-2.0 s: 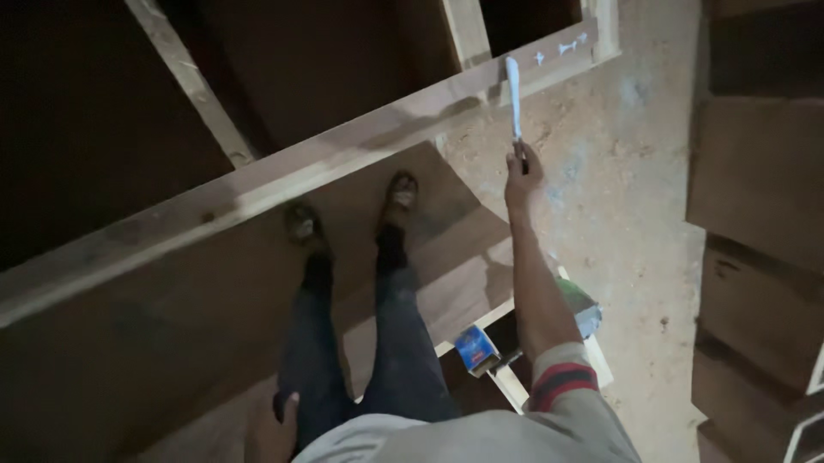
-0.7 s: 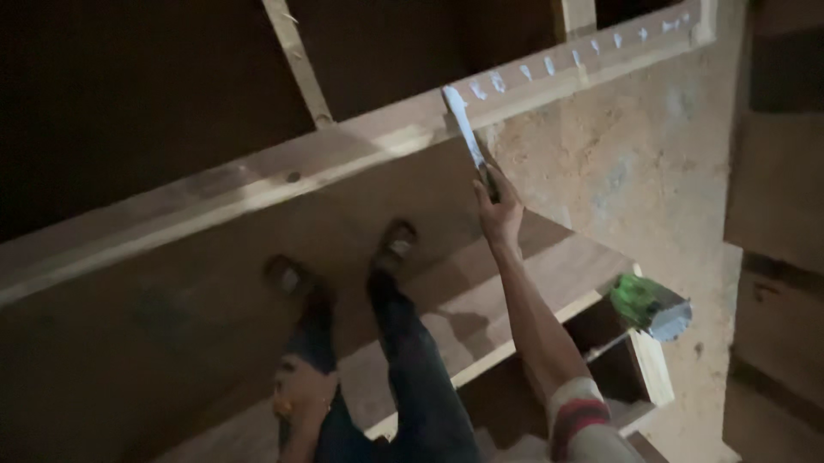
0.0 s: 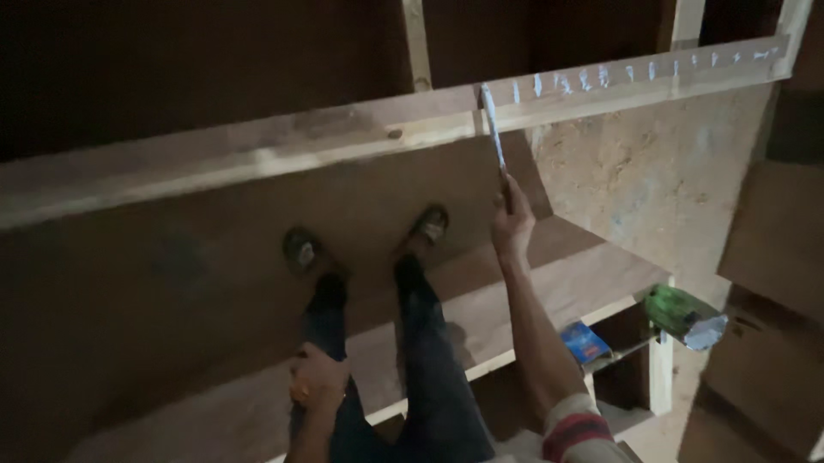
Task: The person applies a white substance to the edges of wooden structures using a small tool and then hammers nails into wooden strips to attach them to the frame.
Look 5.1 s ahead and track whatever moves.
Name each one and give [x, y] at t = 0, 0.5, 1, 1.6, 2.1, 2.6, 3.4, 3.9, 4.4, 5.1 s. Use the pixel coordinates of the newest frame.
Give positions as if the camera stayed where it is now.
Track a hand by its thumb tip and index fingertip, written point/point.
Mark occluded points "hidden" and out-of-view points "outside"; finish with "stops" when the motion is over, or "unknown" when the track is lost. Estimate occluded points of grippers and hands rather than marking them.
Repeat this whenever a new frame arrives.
glue-coated wooden spreader stick: [497, 144] [425, 153] [323, 163] [198, 180] outside outside outside outside [21, 188] [117, 176]
left hand: [348, 358]/[299, 349] [350, 367]/[305, 358] [349, 368]/[315, 360] [333, 373]/[298, 367] [326, 371]/[297, 364] [332, 367]/[316, 366] [333, 359]/[313, 361] [337, 354]/[311, 356] [339, 360]/[316, 360] [350, 357]/[317, 351]
right hand: [501, 183]/[514, 160] [436, 196]/[433, 173] [354, 201]/[352, 182] [242, 204]/[231, 187] [53, 215]/[29, 198] outside outside outside/[0, 204] [74, 209]/[75, 192] [171, 204]/[158, 188]

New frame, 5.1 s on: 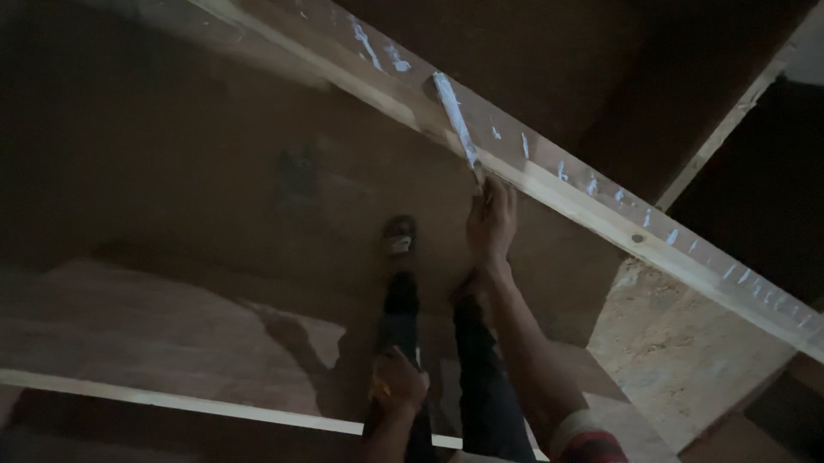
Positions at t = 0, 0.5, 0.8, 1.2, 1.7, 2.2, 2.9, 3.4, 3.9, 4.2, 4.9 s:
glue-coated wooden spreader stick: [461, 131] [493, 151] [522, 173] [602, 221] [723, 304] outside outside outside outside stops
left hand: [427, 375]/[392, 347] [424, 376]/[388, 352] [418, 376]/[388, 349] [419, 374]/[386, 343] [428, 380]/[392, 354] [474, 371]/[451, 340] [471, 365]/[455, 334] [466, 346]/[457, 316] [542, 418]/[547, 381] outside outside
right hand: [476, 179]/[485, 163] [502, 198]/[511, 184] [523, 219]/[536, 210] [593, 252]/[603, 251] [725, 329]/[732, 329] outside outside outside outside outside outside

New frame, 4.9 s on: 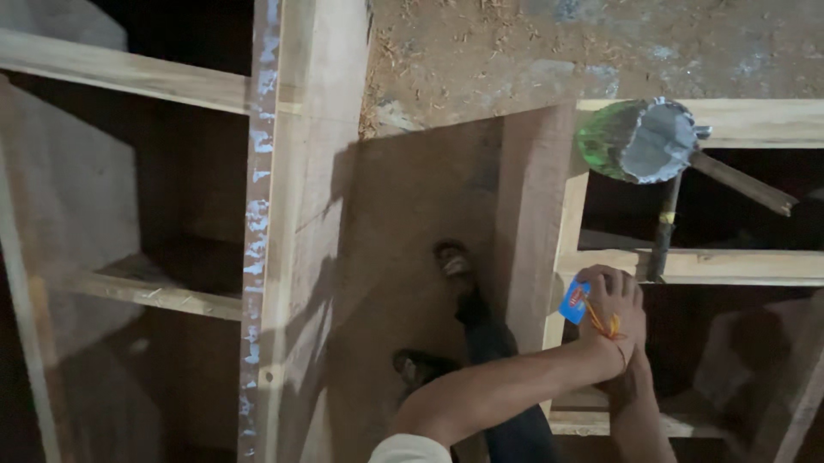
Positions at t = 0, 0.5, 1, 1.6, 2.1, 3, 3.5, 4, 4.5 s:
small blue nail box: [577, 301] [580, 286] [615, 303] [591, 288] [590, 277] stops
hammer with yellow-taped handle: [668, 212] [668, 212] [668, 212] [668, 212] [706, 225] [422, 266] [269, 283] [230, 356] [252, 361]
handful of small dark nails: hidden hidden [675, 317] [704, 270] [665, 290] [563, 339] [430, 313] [354, 304] [330, 320]
left hand: [596, 316]/[609, 290] [607, 304]/[627, 277] [614, 330]/[621, 276] [569, 331]/[567, 260] [514, 311]/[491, 277] [432, 250]/[436, 280] [289, 272]/[305, 290] [250, 340]/[268, 357] [283, 346]/[284, 359]
right hand: [592, 303]/[588, 278] [631, 279]/[610, 272] [704, 278]/[693, 292] [719, 239]/[699, 247] [691, 235]/[692, 248] [562, 320]/[557, 329] [421, 265]/[412, 294] [351, 258]/[340, 300] [343, 287]/[319, 317]

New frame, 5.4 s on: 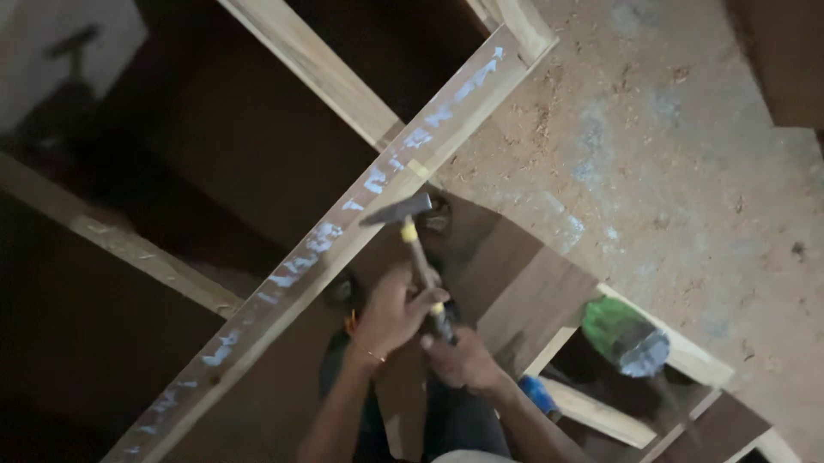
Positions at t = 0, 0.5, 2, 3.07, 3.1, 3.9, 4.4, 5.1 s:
long thin plywood strip: [306, 255] [324, 236] [335, 240] [410, 164] [410, 164] [410, 164] [408, 164] [401, 167]
hammer with yellow-taped handle: [422, 268] [555, 105] [593, 153] [609, 121] [612, 122] [594, 159] [557, 159] [537, 161]
left hand: [436, 287]/[424, 283] [338, 246]/[316, 224] [366, 249]/[343, 230] [553, 173]/[552, 153] [556, 165]/[556, 146] [450, 95]/[446, 69] [498, 72]/[510, 57] [497, 78]/[508, 59]
right hand: [427, 344]/[438, 359] [569, 168]/[560, 197] [590, 206]/[577, 233] [599, 148]/[581, 151] [601, 148]/[583, 150] [539, 204]/[535, 212] [552, 214]/[535, 230] [528, 197]/[531, 197]

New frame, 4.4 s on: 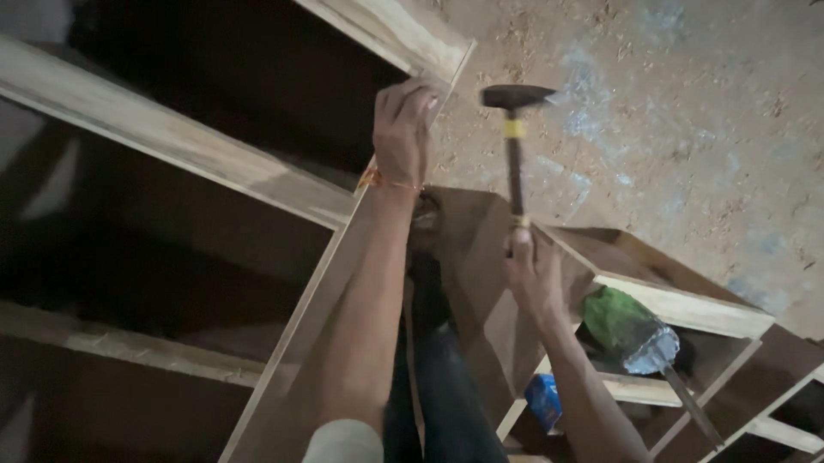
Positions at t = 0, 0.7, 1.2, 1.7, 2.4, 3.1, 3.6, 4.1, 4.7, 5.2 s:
long thin plywood strip: [337, 268] [332, 273] [335, 268] [342, 255] [346, 248] [337, 259] [337, 272] [339, 266] [335, 269] [329, 279]
hammer with yellow-taped handle: [516, 174] [498, 176] [483, 151] [507, 170] [497, 168] [508, 167] [479, 183] [485, 192] [470, 161] [592, 211]
left hand: [425, 104]/[431, 89] [427, 109]/[431, 89] [424, 102]/[426, 89] [428, 130]/[402, 101] [425, 134]/[403, 110] [426, 136]/[392, 108] [434, 133]/[395, 108] [433, 133]/[395, 99] [436, 129]/[400, 100] [435, 131]/[401, 105]
right hand: [522, 236]/[511, 251] [496, 217]/[502, 211] [493, 210]/[489, 222] [502, 221]/[490, 245] [493, 213]/[482, 238] [506, 212]/[499, 233] [482, 225]/[488, 228] [485, 231]/[491, 233] [485, 218]/[494, 213] [493, 229]/[497, 219]

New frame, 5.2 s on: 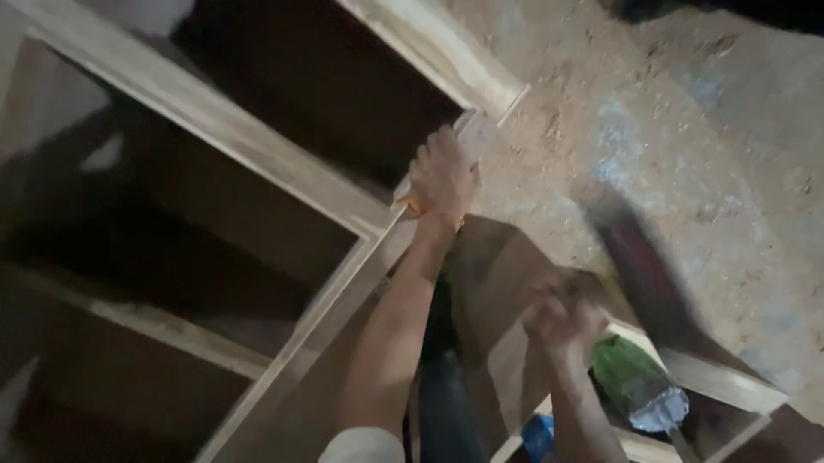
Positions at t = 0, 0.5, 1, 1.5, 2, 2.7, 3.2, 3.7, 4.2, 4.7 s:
long thin plywood strip: [348, 289] [354, 289] [341, 301] [341, 301] [341, 301] [334, 312] [332, 313] [336, 304] [334, 313] [334, 313]
hammer with yellow-taped handle: [618, 264] [518, 197] [501, 243] [490, 276] [506, 249] [481, 252] [492, 260] [489, 240] [495, 246] [448, 295]
handful of small dark nails: hidden hidden [481, 294] [475, 305] hidden hidden hidden hidden hidden [430, 333]
left hand: [473, 163]/[445, 135] [476, 159]/[451, 131] [480, 233]/[465, 211] [463, 321]/[466, 312] [386, 224]/[383, 206] [424, 201]/[426, 199] [423, 204]/[427, 197] [423, 201]/[424, 202] [405, 219]/[403, 204] [413, 345]/[412, 333]
right hand: [516, 266]/[521, 257] [525, 243]/[536, 240] [505, 275]/[487, 274] [498, 279]/[487, 291] [484, 299]/[482, 319] [481, 307]/[477, 321] [484, 308]/[492, 313] [489, 303]/[504, 307] [470, 298]/[474, 311] [442, 304]/[437, 320]

